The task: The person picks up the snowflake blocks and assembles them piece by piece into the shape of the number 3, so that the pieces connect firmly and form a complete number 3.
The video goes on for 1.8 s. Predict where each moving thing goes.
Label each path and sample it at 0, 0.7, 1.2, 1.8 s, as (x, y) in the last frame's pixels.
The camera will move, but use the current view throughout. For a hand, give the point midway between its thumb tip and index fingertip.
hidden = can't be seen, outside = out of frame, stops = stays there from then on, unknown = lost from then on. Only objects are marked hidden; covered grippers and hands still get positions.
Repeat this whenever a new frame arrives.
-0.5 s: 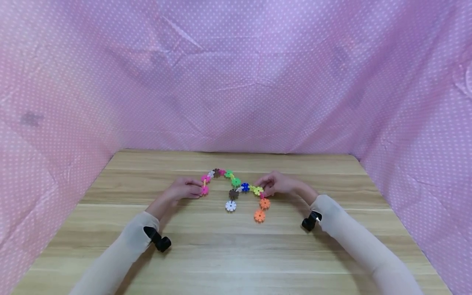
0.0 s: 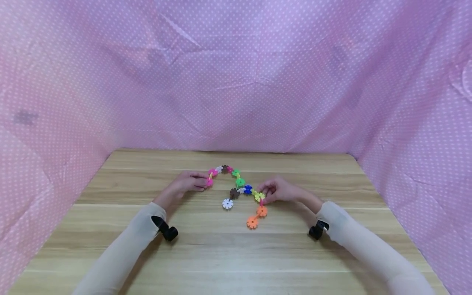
left hand: (206, 182) (215, 175) (217, 172) (217, 171)
right hand: (259, 200) (256, 208) (253, 209) (250, 209)

